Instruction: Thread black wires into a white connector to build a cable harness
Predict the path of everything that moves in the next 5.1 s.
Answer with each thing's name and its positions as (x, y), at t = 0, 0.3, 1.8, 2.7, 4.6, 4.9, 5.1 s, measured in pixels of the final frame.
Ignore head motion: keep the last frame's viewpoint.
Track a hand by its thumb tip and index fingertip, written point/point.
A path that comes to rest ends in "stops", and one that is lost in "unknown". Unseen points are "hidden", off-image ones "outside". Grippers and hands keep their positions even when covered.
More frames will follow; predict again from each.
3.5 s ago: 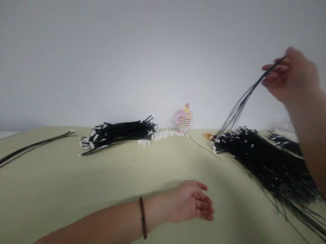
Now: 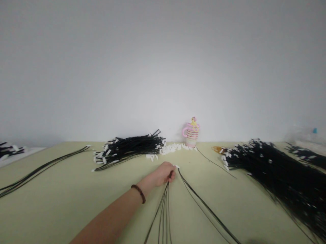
bundle of black wires with a white end plug: (200, 199) (183, 203) (185, 239) (188, 243) (181, 233) (183, 238) (184, 239)
small white plastic connector: hidden hidden (179, 170) (178, 176) (175, 179) stops
left hand: (178, 168)/(175, 170) (174, 173)/(171, 177) (170, 175)/(171, 178) (173, 178)/(172, 186) (172, 179)/(170, 185) stops

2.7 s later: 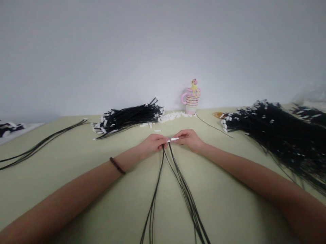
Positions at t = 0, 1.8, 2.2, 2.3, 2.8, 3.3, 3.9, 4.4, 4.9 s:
bundle of black wires with a white end plug: (183, 184) (177, 179) (179, 182) (179, 182) (178, 178) stops
small white plastic connector: (175, 139) (172, 141) (172, 141) (171, 140) (169, 137) (169, 137) (168, 140) stops

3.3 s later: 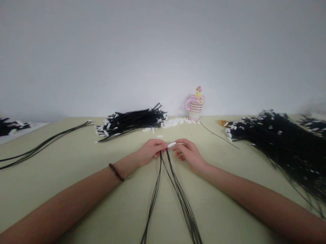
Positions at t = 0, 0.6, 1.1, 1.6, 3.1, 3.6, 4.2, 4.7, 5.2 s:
right hand: (175, 147)/(174, 145) (174, 149)/(174, 147) (174, 148)/(174, 147) (174, 150)/(173, 148) (266, 81)/(251, 74) (184, 133)/(182, 134) (176, 148)/(177, 153) (180, 152)/(181, 155) (179, 152)/(181, 155)

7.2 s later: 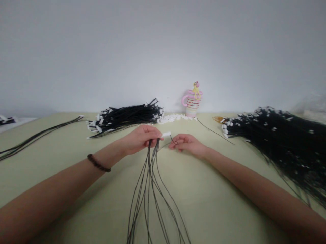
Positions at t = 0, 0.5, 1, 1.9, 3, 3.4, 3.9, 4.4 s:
bundle of black wires with a white end plug: (153, 180) (163, 187) (164, 189) (166, 186) (165, 188) (162, 189) stops
small white plastic connector: (167, 134) (168, 142) (168, 142) (166, 140) (166, 141) (168, 144) (169, 145) (168, 142)
left hand: (161, 134)/(160, 140) (166, 143)/(163, 149) (165, 142)/(163, 147) (164, 141)/(161, 146) (164, 141)/(161, 146) (165, 144)/(164, 149) (166, 145)/(164, 151) (165, 141)/(163, 147)
right hand: (176, 146)/(173, 143) (177, 143)/(176, 139) (167, 154)/(167, 155) (195, 116)/(194, 120) (176, 149)/(180, 155) (174, 151)/(176, 154) (174, 151)/(172, 153) (173, 148)/(172, 150)

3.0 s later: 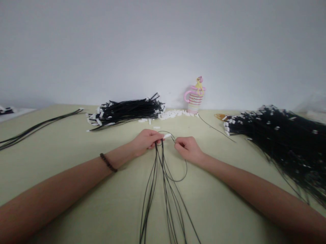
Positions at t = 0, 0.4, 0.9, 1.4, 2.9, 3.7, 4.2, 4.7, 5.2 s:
right hand: (177, 145)/(181, 151) (175, 146)/(177, 149) (175, 146)/(173, 149) (174, 144)/(173, 146) (163, 146)/(164, 151) (171, 148)/(166, 143) (221, 91)/(213, 90) (209, 101)/(207, 97) (176, 145)/(176, 149)

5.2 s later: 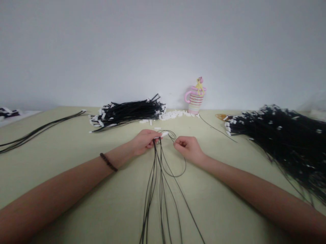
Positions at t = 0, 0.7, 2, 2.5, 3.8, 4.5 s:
bundle of black wires with a white end plug: (161, 181) (161, 181) (156, 180) (132, 177) (162, 183) (162, 180)
right hand: (176, 145)/(177, 149) (177, 144)/(176, 149) (173, 144)/(172, 144) (178, 138)/(175, 137) (168, 149)/(167, 151) (229, 84)/(215, 84)

